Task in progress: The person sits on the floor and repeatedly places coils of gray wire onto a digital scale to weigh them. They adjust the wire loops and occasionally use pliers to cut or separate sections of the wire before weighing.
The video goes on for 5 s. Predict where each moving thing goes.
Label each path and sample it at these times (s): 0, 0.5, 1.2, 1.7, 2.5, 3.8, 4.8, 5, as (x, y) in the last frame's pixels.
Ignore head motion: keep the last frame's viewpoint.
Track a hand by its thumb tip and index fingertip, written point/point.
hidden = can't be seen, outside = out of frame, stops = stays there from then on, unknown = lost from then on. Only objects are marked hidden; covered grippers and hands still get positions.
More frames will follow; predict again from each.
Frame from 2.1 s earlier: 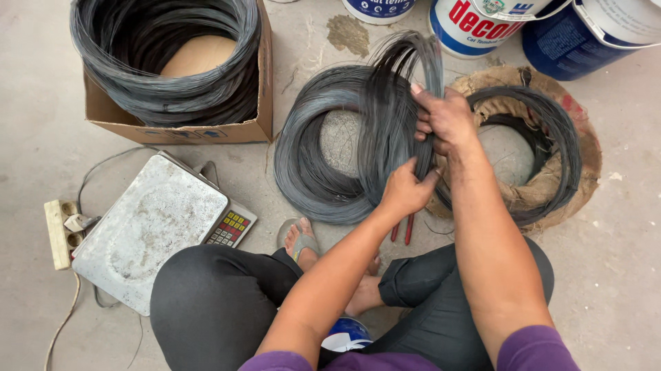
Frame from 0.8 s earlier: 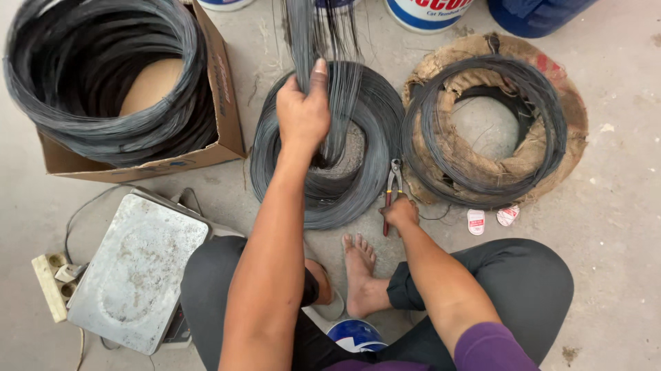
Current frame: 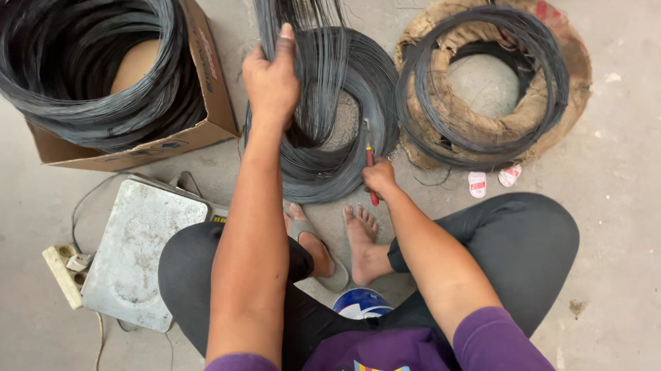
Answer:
small coil of gray wire: (302, 57) (305, 57) (295, 64) (292, 65) (234, 69) (47, 172) (87, 280) (118, 268)
red-handled cutting pliers: (370, 163) (346, 166) (340, 165) (357, 169) (395, 182) hidden hidden hidden
left hand: (285, 28)/(292, 42) (278, 37)/(288, 45) (269, 40)/(275, 59) (261, 31)/(261, 56) (212, 72)/(205, 128) outside (105, 357)/(118, 354) (124, 347)/(144, 336)
right hand: (367, 174)/(364, 168) (340, 174)/(338, 164) (336, 177)/(333, 165) (349, 174)/(348, 167) (251, 123)/(240, 143) (137, 200)/(159, 213) (151, 220)/(161, 219) (167, 211)/(177, 209)

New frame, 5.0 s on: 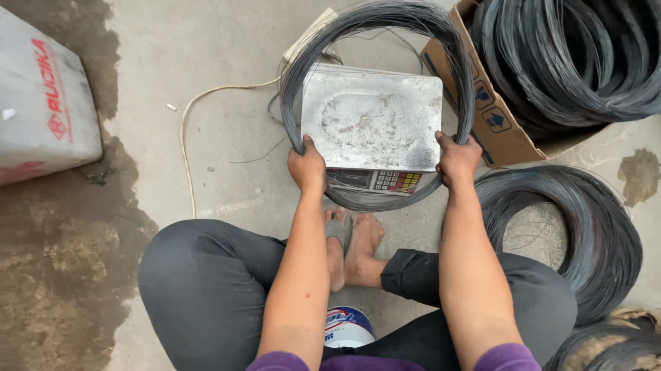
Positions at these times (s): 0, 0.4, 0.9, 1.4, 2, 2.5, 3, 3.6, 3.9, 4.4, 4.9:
small coil of gray wire: (377, 105) (369, 126) (370, 130) (368, 128) (370, 128) (390, 92) (436, 56) (461, 96) (439, 92) (399, 111) (396, 117)
left hand: (305, 136)/(307, 145) (313, 159)/(315, 165) (344, 179)/(338, 182) (316, 159)/(305, 171) (329, 160)/(315, 171) (336, 132)/(338, 144) (363, 94)/(344, 115) (409, 74)/(384, 61) (380, 82)/(366, 71) (431, 93)/(429, 74) (361, 76)/(370, 56)
right hand: (439, 133)/(444, 142) (437, 139)/(446, 138) (438, 148)/(451, 133) (441, 127)/(460, 135) (423, 138)/(448, 137) (433, 139)/(441, 138) (451, 158)/(456, 145) (521, 84)/(563, 31) (478, 76)/(498, 80) (440, 101)/(453, 74) (443, 87)/(452, 77)

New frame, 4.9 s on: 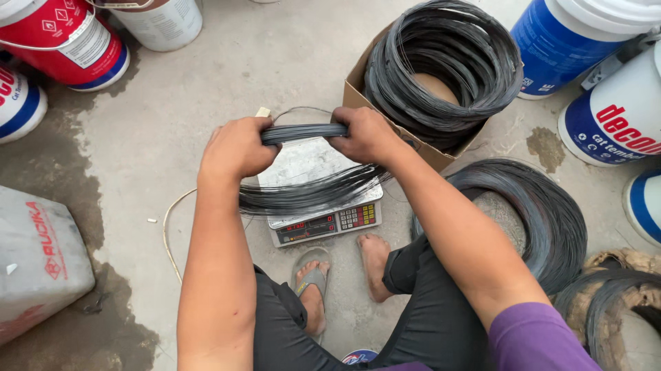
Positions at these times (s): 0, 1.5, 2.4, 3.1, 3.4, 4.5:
small coil of gray wire: (308, 168) (285, 160) (316, 108) (335, 130) (342, 146) (321, 137)
left hand: (271, 150)/(275, 137) (287, 126)/(267, 141) (286, 107)/(261, 127) (285, 129)/(273, 129) (314, 122)/(308, 116) (324, 125)/(314, 129)
right hand: (332, 140)/(337, 132) (377, 121)/(377, 120) (371, 107)/(437, 45) (387, 123)/(395, 108) (378, 146)/(378, 123) (387, 103)/(389, 71)

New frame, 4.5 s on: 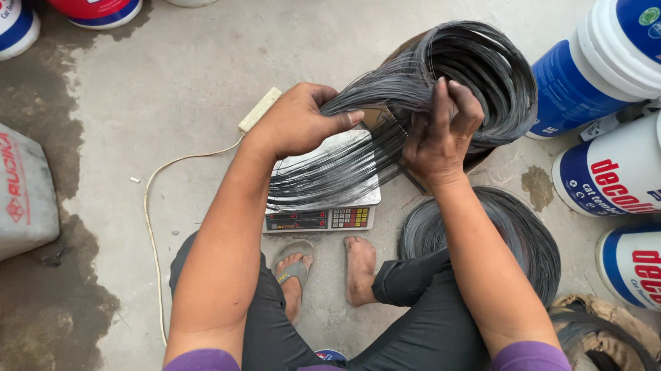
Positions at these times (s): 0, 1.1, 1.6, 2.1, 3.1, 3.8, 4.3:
small coil of gray wire: (349, 134) (360, 153) (352, 142) (360, 142) (382, 152) (375, 162) (373, 153)
left hand: (358, 122)/(343, 124) (392, 133)/(350, 153) (322, 110)/(300, 125) (312, 112)/(304, 126) (402, 157)/(367, 166) (390, 144)/(361, 161) (319, 117)/(303, 136)
right hand: (423, 113)/(437, 82) (425, 109)/(424, 102) (420, 119)/(424, 128) (428, 124)/(428, 117) (397, 110)/(410, 131) (419, 113)/(429, 118) (429, 141)/(447, 133)

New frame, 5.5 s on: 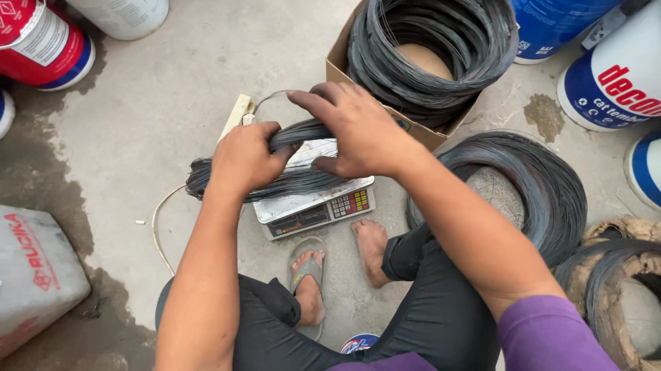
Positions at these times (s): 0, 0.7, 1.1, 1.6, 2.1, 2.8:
small coil of gray wire: (289, 160) (297, 127) (300, 133) (305, 155) (284, 175) (282, 173)
left hand: (291, 152)/(278, 148) (257, 121)/(242, 139) (253, 121)/(248, 131) (246, 157)/(229, 142) (284, 155)/(287, 140) (281, 153)/(269, 155)
right hand: (319, 167)/(294, 97) (357, 89)/(372, 62) (361, 103)/(368, 97) (321, 134)/(333, 126) (304, 149)/(290, 110) (358, 114)/(360, 108)

